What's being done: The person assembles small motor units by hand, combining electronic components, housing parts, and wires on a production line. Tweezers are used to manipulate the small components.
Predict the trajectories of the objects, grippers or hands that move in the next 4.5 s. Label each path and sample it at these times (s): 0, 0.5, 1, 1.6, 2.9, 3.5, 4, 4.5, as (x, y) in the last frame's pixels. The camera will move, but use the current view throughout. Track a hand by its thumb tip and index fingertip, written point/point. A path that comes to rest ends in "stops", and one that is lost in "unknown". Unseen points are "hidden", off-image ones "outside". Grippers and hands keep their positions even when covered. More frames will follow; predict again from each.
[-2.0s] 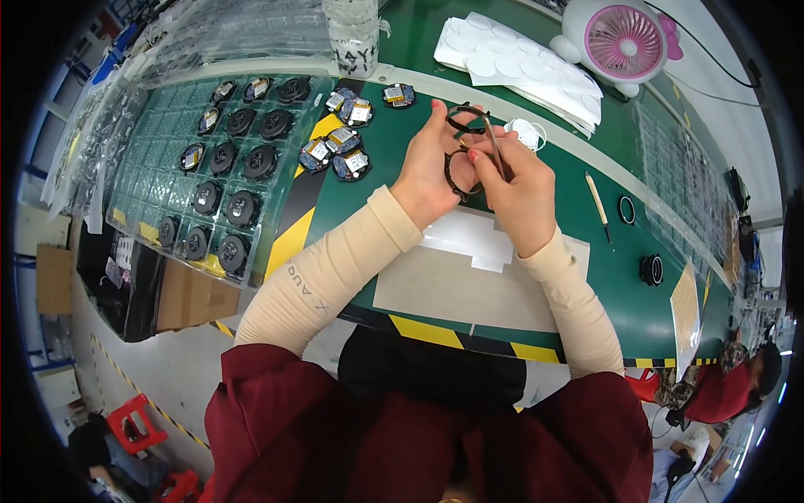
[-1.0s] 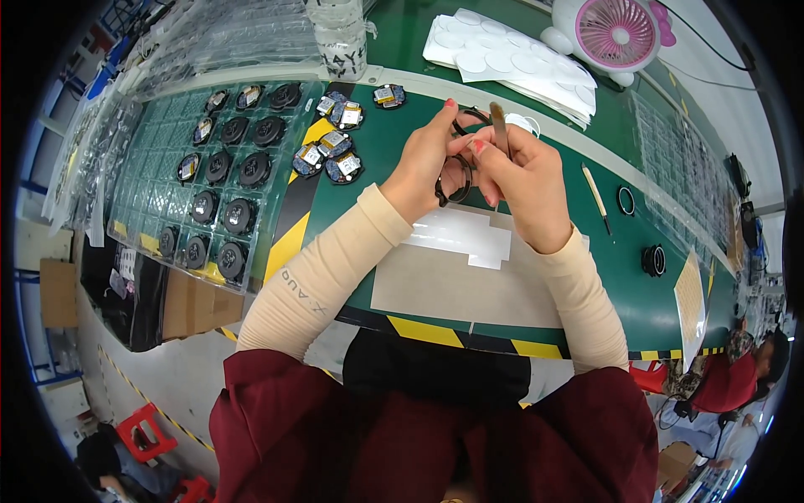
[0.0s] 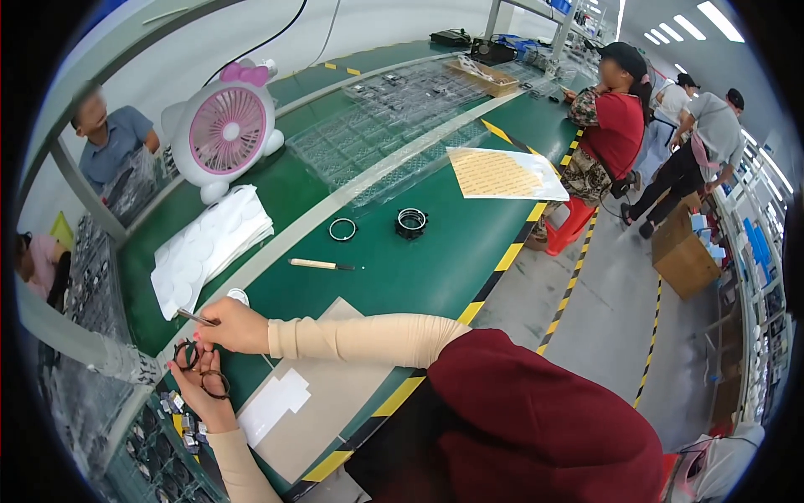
metal tweezers with yellow end: (196, 318) (215, 384) (205, 386) (205, 384) stops
right hand: (201, 334)/(209, 342) (229, 394)/(228, 385) (222, 393)/(223, 389) stops

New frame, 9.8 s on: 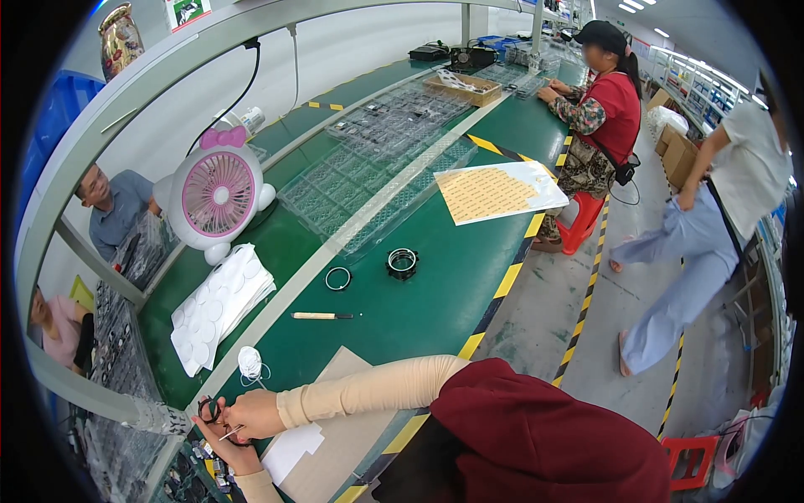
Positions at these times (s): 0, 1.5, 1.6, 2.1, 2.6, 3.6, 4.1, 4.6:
black plastic ring: (209, 410) (211, 401) (208, 401) (204, 407) (203, 407) (204, 404) (233, 403) (262, 444)
black plastic ring: (239, 435) (254, 433) (251, 433) (242, 418) (264, 425) (254, 401) stops
metal tweezers with yellow end: (231, 433) (241, 430) (244, 431) (239, 405) (270, 428) (305, 392) (318, 402) (302, 401)
left hand: (193, 417)/(205, 397) (194, 409)/(210, 390) (193, 409)/(208, 391) (190, 416)/(204, 399) (190, 418)/(203, 403) (187, 410)/(203, 382) (209, 403)/(240, 381) (230, 444)/(262, 421)
right hand: (249, 439)/(251, 433) (260, 440)/(237, 427) (261, 440)/(240, 427) (247, 418)/(250, 412) (278, 432)/(271, 422) (317, 404)/(302, 388) (336, 417)/(309, 393) (325, 413)/(309, 399)

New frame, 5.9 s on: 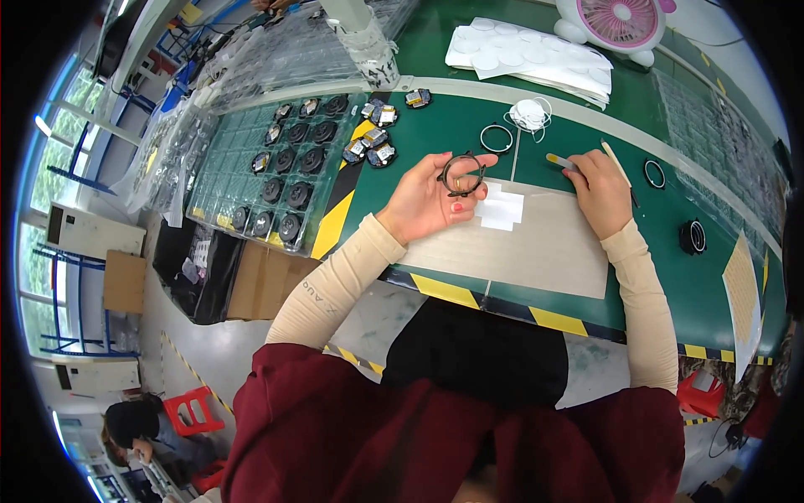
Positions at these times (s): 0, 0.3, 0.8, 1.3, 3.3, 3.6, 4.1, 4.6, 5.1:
black plastic ring: (462, 175) (480, 147) (490, 143) (502, 140) (492, 135) (503, 135) (456, 130) (460, 130) (481, 132)
metal tweezers with yellow end: (565, 163) (574, 173) hidden hidden (543, 211) (546, 212) (522, 206) (521, 204) (530, 208)
left hand: (450, 152)/(495, 158) (456, 110)/(506, 122) (478, 118)/(520, 126) (477, 119)/(516, 116) (470, 118)/(505, 113) (477, 118)/(510, 112) (443, 116)/(469, 109) (446, 114)/(471, 106) (461, 113)/(492, 109)
right hand: (573, 171)/(575, 163) (579, 166)/(580, 156) (587, 173)/(586, 160) (581, 176)/(582, 164) (550, 208)/(546, 194) (539, 226)/(547, 192) (520, 223)/(536, 204) (517, 221)/(535, 204) (529, 220)/(537, 198)

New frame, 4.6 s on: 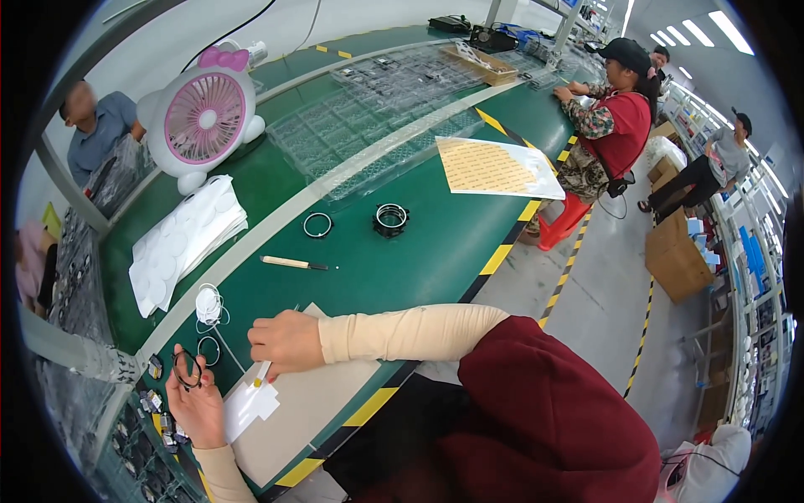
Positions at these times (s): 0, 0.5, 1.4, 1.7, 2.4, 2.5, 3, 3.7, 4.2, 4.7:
black plastic ring: (187, 368) (193, 363) (196, 361) (199, 362) (185, 366) (185, 365) (185, 366) (182, 366) (174, 376) (158, 381)
metal tweezers with yellow end: (264, 370) (269, 366) (272, 363) (270, 367) (260, 369) (260, 369) (259, 370) (255, 367) (253, 372) (249, 381)
left hand: (171, 370)/(175, 345) (173, 366)/(182, 340) (178, 364)/(186, 339) (178, 369)/(184, 343) (171, 370)/(172, 343) (171, 368)/(173, 342) (171, 369)/(172, 342) (168, 368)/(170, 342) (147, 372)/(166, 353) (132, 380)/(147, 359)
right hand: (275, 381)/(270, 359) (279, 372)/(265, 355) (279, 365)/(264, 355) (279, 372)/(267, 357) (274, 380)/(267, 361) (274, 379)/(268, 359) (273, 380)/(267, 358) (272, 382)/(263, 357) (268, 381)/(261, 360) (266, 391)/(256, 363)

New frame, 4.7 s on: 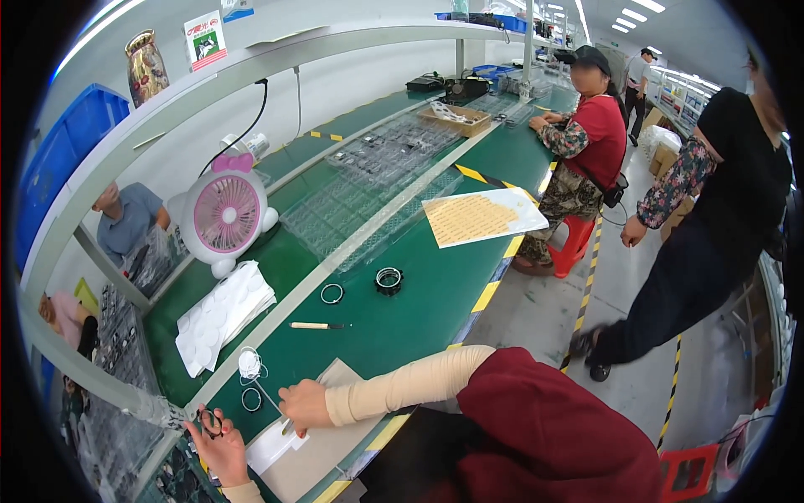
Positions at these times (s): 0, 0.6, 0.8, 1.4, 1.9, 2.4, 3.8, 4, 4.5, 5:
black plastic ring: (210, 423) (203, 424) (205, 435) (224, 463) (231, 403) (231, 403) (221, 410) (210, 423) (221, 420) (221, 419)
metal tweezers with yellow end: (290, 424) (305, 415) (304, 392) (309, 400) (270, 373) (291, 371) (302, 369) stops
beige and white adhesive sheet: (320, 435) (329, 427) (322, 417) (328, 430) stops
left hand: (185, 422)/(200, 405) (185, 430)/(195, 412) (190, 436)/(202, 420) (225, 455)/(224, 446) (207, 401)/(225, 380) (210, 404)/(227, 384) (206, 408)/(224, 392) (199, 419)/(212, 403) stops
right hand: (306, 432)/(297, 410) (315, 418)/(307, 405) (314, 400)/(308, 384) (306, 393)/(292, 392) (268, 372)/(259, 370) (297, 371)/(295, 363) outside outside outside outside

